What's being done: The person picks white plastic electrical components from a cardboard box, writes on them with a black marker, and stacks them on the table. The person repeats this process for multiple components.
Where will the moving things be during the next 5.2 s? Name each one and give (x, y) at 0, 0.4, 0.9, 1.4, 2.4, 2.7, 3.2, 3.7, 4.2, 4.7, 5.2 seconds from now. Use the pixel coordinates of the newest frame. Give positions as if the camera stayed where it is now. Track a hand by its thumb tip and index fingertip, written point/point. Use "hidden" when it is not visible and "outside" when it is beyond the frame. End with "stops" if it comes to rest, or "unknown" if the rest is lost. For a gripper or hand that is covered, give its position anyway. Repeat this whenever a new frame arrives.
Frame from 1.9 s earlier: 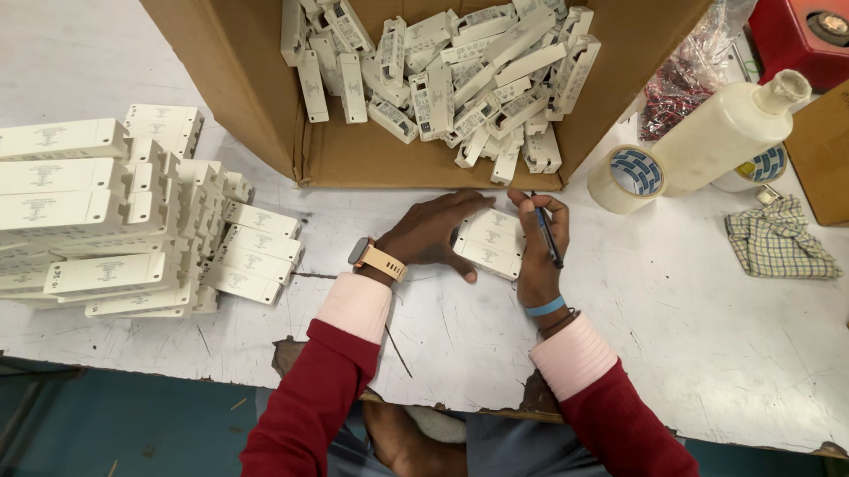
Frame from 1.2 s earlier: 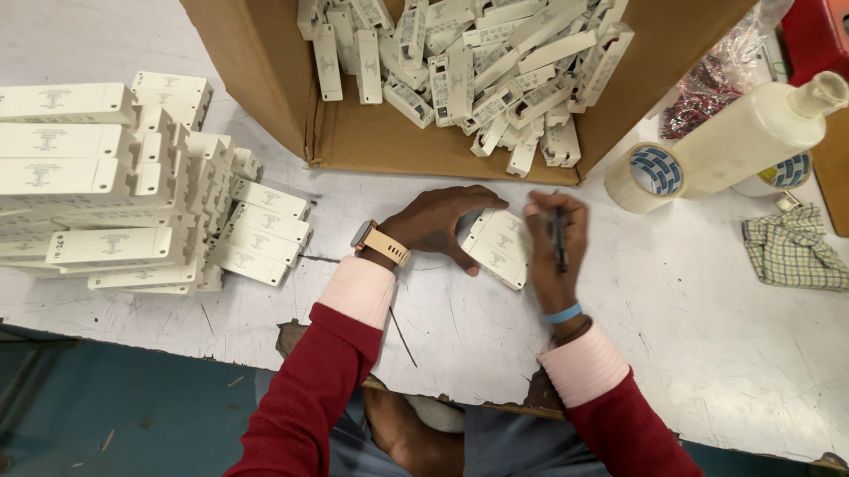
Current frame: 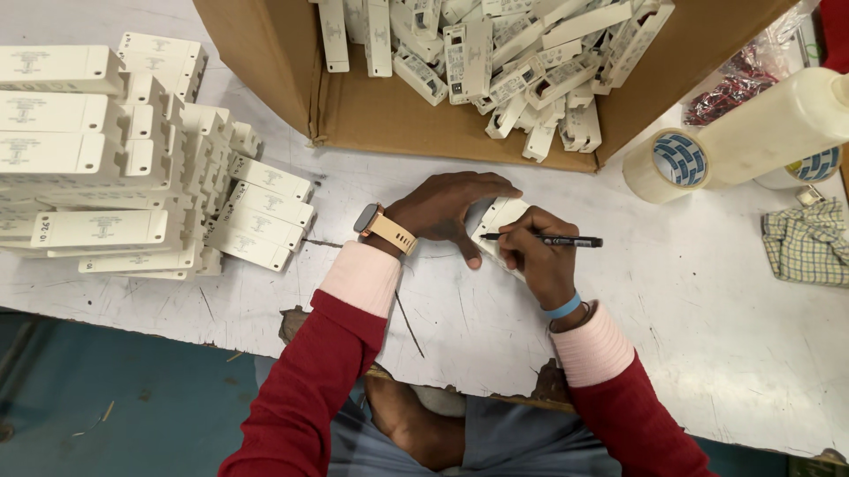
black marker pen: (547, 240) (543, 240) (546, 240) (549, 238) (549, 234) (563, 226) (552, 222) (558, 222) stops
right hand: (512, 233)/(507, 238) (508, 235)/(505, 239) (510, 233)/(507, 239) (512, 232)/(511, 240) (514, 227)/(515, 238) (528, 218)/(527, 230) (519, 215)/(522, 227) (524, 213)/(526, 225) (529, 209)/(529, 221) stops

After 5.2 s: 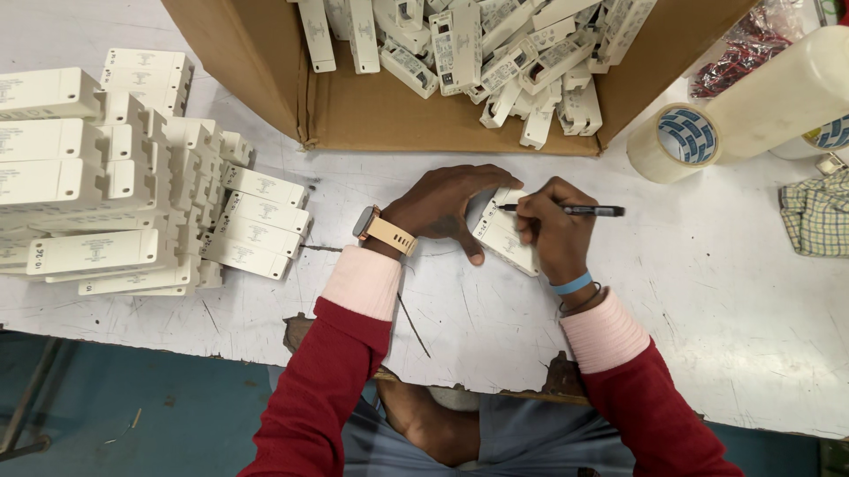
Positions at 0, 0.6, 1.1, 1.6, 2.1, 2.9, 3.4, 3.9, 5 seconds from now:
black marker pen: (564, 209) (568, 210) (569, 196) (568, 198) (569, 196) (569, 195) (571, 196) (600, 198) (555, 197)
bunch of white plastic components: (508, 229) (509, 230) (511, 232) (513, 234) (513, 232) (512, 232) (514, 232) (514, 234) (230, 193)
left hand: (471, 265)/(516, 183) (471, 265)/(516, 183) (472, 269)/(516, 187) (475, 272)/(516, 189) (474, 272)/(516, 188) (475, 275)/(513, 168) (475, 274)/(512, 173) (471, 275)/(511, 180) (233, 260)/(194, 201)
right hand: (528, 199)/(531, 212) (534, 199)/(534, 210) (534, 192)/(533, 201) (532, 191)/(535, 203) (534, 189)/(537, 202) (537, 187)/(539, 199) (539, 185)/(540, 197) (567, 179)/(566, 192) (527, 161)/(514, 172)

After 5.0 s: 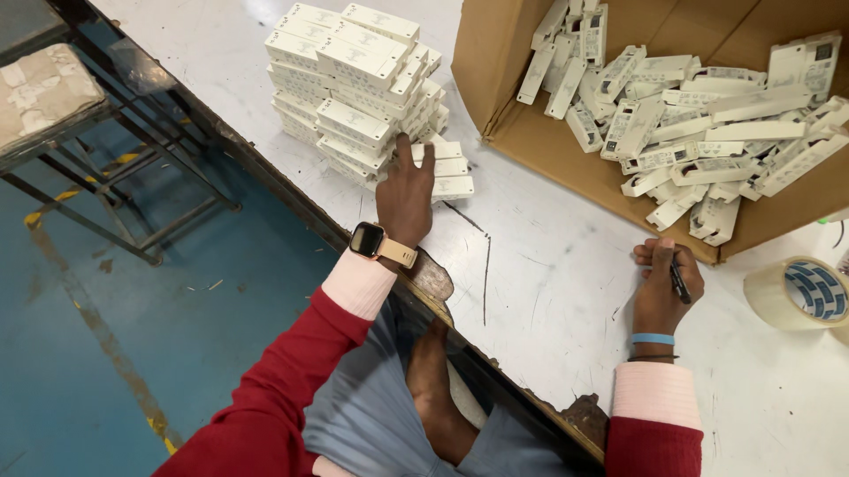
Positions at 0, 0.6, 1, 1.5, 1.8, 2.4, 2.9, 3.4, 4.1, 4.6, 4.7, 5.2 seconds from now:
black marker pen: (678, 280) (685, 286) (689, 286) (706, 285) (705, 283) (708, 283) (714, 282) (710, 284) (715, 288) (709, 294) (713, 298) (673, 291)
white plastic component: hidden hidden hidden hidden hidden hidden hidden hidden hidden (729, 191) (705, 229) (638, 306)
left hand: (413, 197)/(423, 145) (475, 191)/(476, 178) (539, 195)/(537, 177) (598, 79)/(567, 27) (626, 47)/(616, 7) outside outside (635, 8)/outside (642, 70)/(610, 66) (637, 150)/(615, 131) (601, 144)/(577, 135) (583, 252)/(573, 229)
right hand: (668, 237)/(648, 246) (674, 244)/(654, 250) (679, 244)/(659, 253) (697, 242)/(670, 248) (699, 242)/(670, 248) (702, 239)/(672, 247) (708, 237)/(676, 247) (703, 239)/(673, 248) (707, 242)/(677, 250) (702, 251)/(675, 260) (703, 253)/(676, 261) (638, 261)/(654, 258)

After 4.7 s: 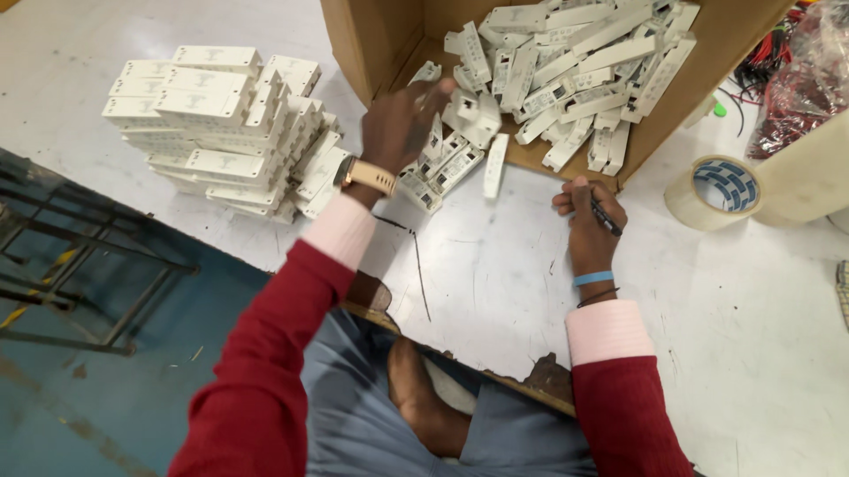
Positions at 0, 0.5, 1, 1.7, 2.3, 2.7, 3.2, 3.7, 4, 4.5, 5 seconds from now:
black marker pen: (604, 216) (564, 222) (543, 220) (581, 223) (623, 212) (562, 220) (554, 221) (532, 232) (552, 229) (600, 223) (562, 223)
white plastic component: hidden (487, 184) (456, 198) (469, 176) (478, 200) (481, 216) (468, 220) (474, 226) (473, 227) (499, 229) (486, 260)
white plastic component: hidden hidden (513, 208) (513, 208) (513, 208) (499, 211) (501, 212) (503, 226) (498, 211) (527, 222) (508, 242)
white plastic component: hidden hidden (498, 192) (542, 211) (532, 209) (521, 212) (521, 205) (516, 213) (523, 214) (538, 206) (507, 218)
white plastic component: hidden (515, 190) (521, 193) (564, 206) (578, 202) (535, 195) (531, 190) stops
white plastic component: hidden (451, 177) (402, 185) (416, 183) stops
white plastic component: (495, 166) (438, 257) stops
left hand: (455, 105)/(440, 102) (477, 211)/(464, 192) (433, 206)/(424, 192) (479, 187)/(455, 179) (488, 194)/(468, 174) (481, 205)/(469, 179) (470, 213)/(461, 186) (471, 225)/(460, 194) (465, 241)/(457, 202) (475, 214)/(484, 202) (474, 262)/(477, 242)
right hand: (579, 177)/(564, 192) (524, 204)/(540, 196) (502, 215)/(532, 188) (538, 209)/(552, 188) (580, 206)/(596, 183) (525, 201)/(545, 191) (518, 221)/(542, 192) (501, 244)/(522, 213) (509, 223)/(536, 203) (559, 200)/(559, 199) (530, 209)/(529, 213)

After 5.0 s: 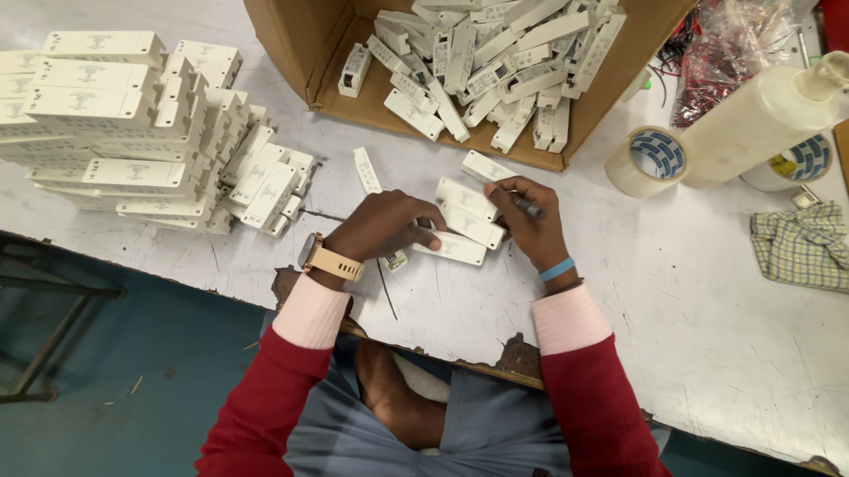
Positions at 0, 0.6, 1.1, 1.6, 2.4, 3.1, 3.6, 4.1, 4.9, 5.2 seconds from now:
black marker pen: (523, 203) (538, 222) (548, 202) (543, 194) (550, 195) (515, 223) (504, 219) stops
white plastic component: (451, 246) (469, 235) (473, 225) (473, 222) (472, 226) (467, 235) stops
white plastic component: (472, 227) (481, 218) (490, 215) (482, 208) (481, 212) (472, 217) (464, 214) stops
white plastic component: (468, 201) (484, 194) (499, 193) (493, 195) (492, 199) (480, 200) stops
white plastic component: (488, 170) (499, 173) (510, 179) (497, 174) (496, 179) (482, 179) (484, 183) (489, 182) stops
left hand: (439, 250)/(440, 229) (454, 263)/(463, 159) (453, 249)/(503, 153) (451, 251)/(497, 149) (445, 255)/(495, 160) (435, 252)/(491, 157) (433, 248)/(488, 175) (431, 250)/(486, 176) (432, 248)/(488, 190) (432, 246)/(488, 190)
right hand: (491, 191)/(490, 195) (498, 210)/(510, 196) (510, 201)/(521, 172) (535, 163)/(529, 153) (554, 163)/(534, 158) (481, 209)/(479, 202) (470, 217)/(469, 222) stops

